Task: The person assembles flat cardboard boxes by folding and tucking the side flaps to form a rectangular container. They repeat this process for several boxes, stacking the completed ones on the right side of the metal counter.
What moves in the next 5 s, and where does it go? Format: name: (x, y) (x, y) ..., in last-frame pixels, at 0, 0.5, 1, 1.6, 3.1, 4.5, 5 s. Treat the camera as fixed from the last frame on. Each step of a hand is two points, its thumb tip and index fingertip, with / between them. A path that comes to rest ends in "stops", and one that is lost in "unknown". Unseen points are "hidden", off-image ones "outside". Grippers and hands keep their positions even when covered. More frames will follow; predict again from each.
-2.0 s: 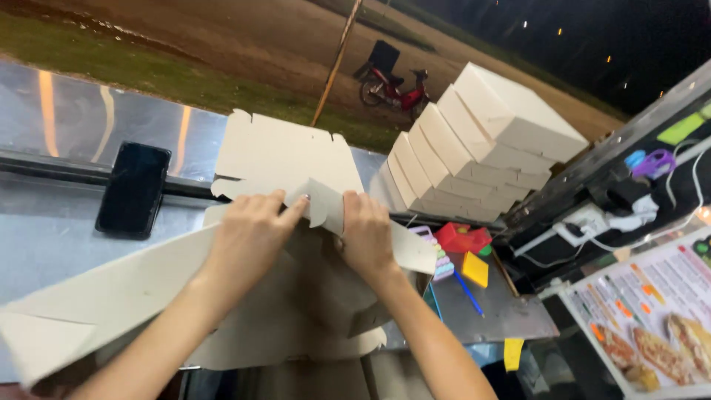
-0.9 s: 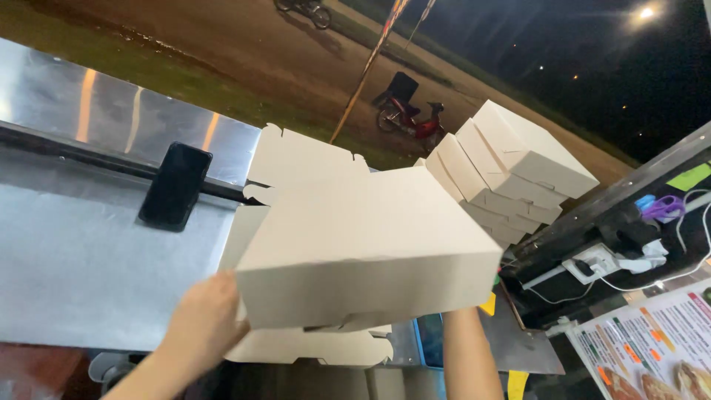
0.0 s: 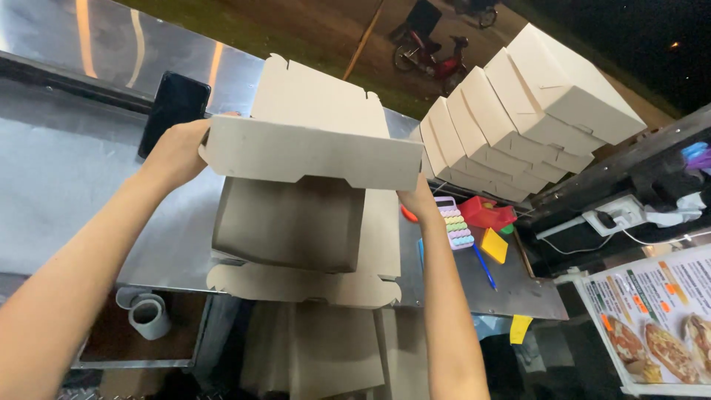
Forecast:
beige cardboard takeaway box: (306, 189) (292, 201) (293, 204) (297, 192) (566, 191) (647, 101) (647, 101)
left hand: (221, 142)/(233, 130) (215, 204)/(206, 206) (233, 233)/(217, 237) (247, 220)/(225, 230) (498, 231)/(470, 153) (570, 122)/(553, 97) unknown
right hand: (378, 182)/(375, 160) (376, 231)/(365, 222) (355, 226)/(350, 225) (350, 222)/(349, 238) (626, 249)/(584, 227) (678, 146)/(672, 129) unknown

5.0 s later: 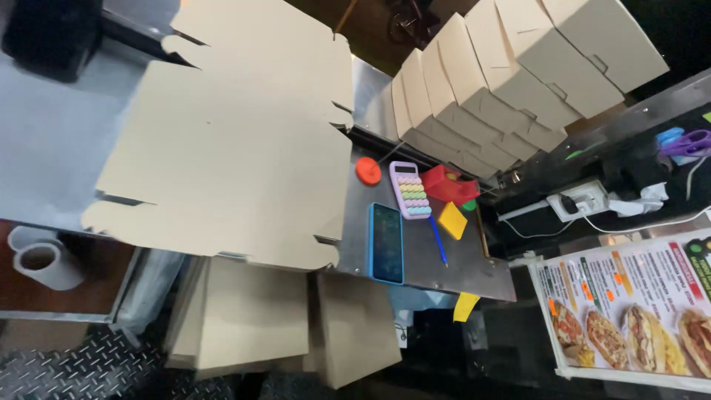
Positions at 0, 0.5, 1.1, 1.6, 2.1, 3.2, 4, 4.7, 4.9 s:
beige die-cut cardboard box blank: (239, 128) (239, 128) (239, 128) (239, 128) (239, 128) (220, 118) (210, 112) (219, 115) (222, 111)

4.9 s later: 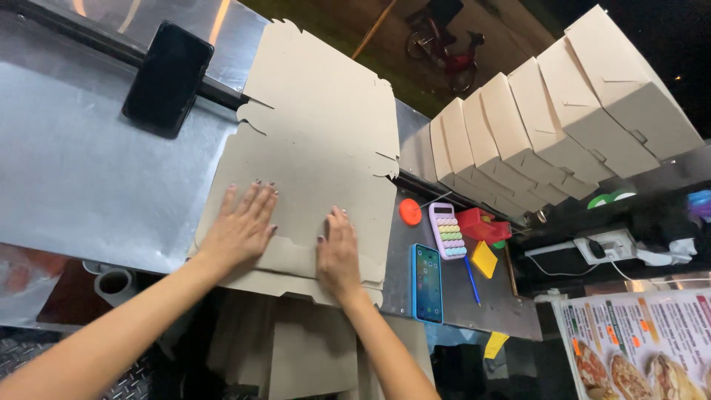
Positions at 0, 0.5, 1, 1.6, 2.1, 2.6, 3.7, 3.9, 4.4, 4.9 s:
beige die-cut cardboard box blank: (309, 167) (310, 190) (292, 235) (318, 183) (314, 182) (313, 174) (394, 126) (340, 174) (318, 177) (313, 162)
left hand: (275, 226)/(275, 198) (187, 194)/(250, 176) (212, 253)/(240, 229) (231, 204)/(229, 205) (240, 192)/(222, 203) (233, 186)/(229, 206) (350, 150)/(346, 139) (326, 354)/(340, 326) (243, 294)/(266, 277) (287, 288)/(274, 255)
right hand: (317, 239)/(327, 217) (385, 329)/(386, 333) (371, 294)/(369, 271) (378, 244)/(382, 247) (253, 205)/(277, 175) (367, 238)/(387, 218) (461, 326)/(468, 279) (294, 289)/(284, 269) (336, 306)/(318, 284) (346, 271)/(331, 262)

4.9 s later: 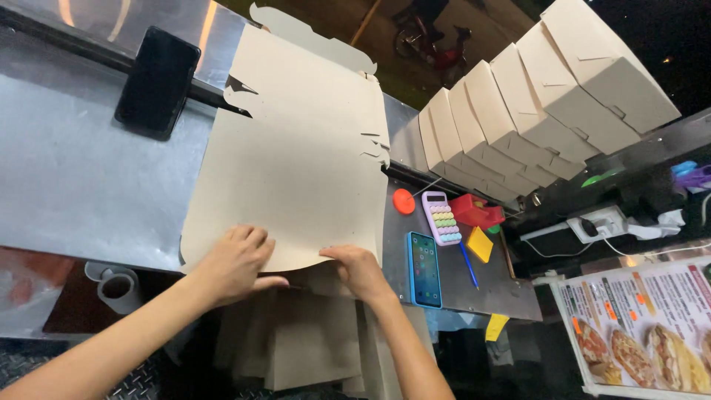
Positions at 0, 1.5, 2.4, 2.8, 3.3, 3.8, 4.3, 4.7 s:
beige die-cut cardboard box blank: (298, 156) (316, 199) (295, 150) (299, 154) (298, 151) (412, 150) (480, 208) (395, 225)
left hand: (281, 282)/(267, 250) (230, 231)/(258, 205) (240, 161)/(219, 170) (233, 164)/(215, 172) (217, 156)/(207, 172) (391, 235)/(400, 188) outside (310, 60)/(328, 81)
right hand: (338, 262)/(323, 253) (429, 313)/(419, 304) (356, 174)/(381, 171) (275, 176)/(295, 154) (332, 191)/(347, 171) (350, 266)/(434, 166) (637, 132)/(624, 102) (396, 117)/(422, 54)

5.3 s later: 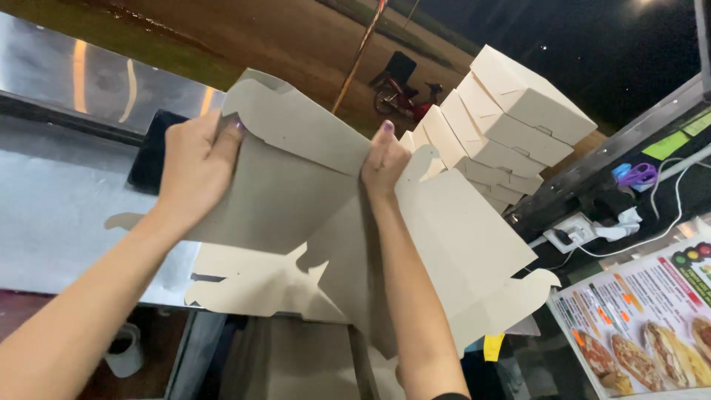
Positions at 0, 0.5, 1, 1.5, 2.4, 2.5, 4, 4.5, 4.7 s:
beige die-cut cardboard box blank: (344, 217) (306, 199) (278, 229) (282, 236) (276, 240) (278, 239) (270, 272) (282, 273) (278, 270)
left hand: (233, 126)/(241, 140) (368, 65)/(391, 36) (341, 163)/(353, 150) (343, 175)/(355, 160) (350, 186)/(358, 170) (354, 183)/(359, 167) (299, 179)/(276, 152) (288, 206)/(262, 189) (261, 175)/(266, 158)
right hand: (389, 126)/(370, 155) (421, 130)/(405, 126) (395, 188)/(371, 178) (384, 192)/(377, 171) (373, 210)/(372, 182) (369, 206)/(371, 187) (329, 182)/(316, 164) (320, 198)/(324, 170) (327, 198)/(334, 170)

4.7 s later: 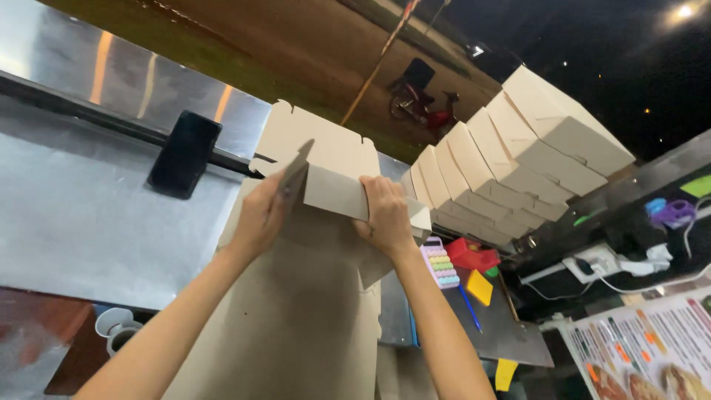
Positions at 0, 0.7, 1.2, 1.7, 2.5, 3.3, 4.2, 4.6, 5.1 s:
beige die-cut cardboard box blank: (300, 283) (297, 285) (298, 267) (293, 275) (299, 257) (343, 242) (311, 250) (318, 241) (297, 235)
left hand: (291, 187)/(295, 168) (289, 189)/(298, 174) (266, 162)/(283, 152) (300, 195)/(307, 178) (218, 132)/(224, 131) (217, 196)/(230, 145) (291, 170)/(318, 139) (296, 170)/(329, 140) (258, 146)/(274, 124)
right hand: (352, 211)/(361, 183) (336, 206)/(341, 182) (341, 210)/(348, 180) (338, 206)/(343, 179) (388, 287)/(443, 252) (434, 213)/(437, 224) (348, 170)/(357, 178) (400, 198)/(408, 217) (344, 180)/(315, 159)

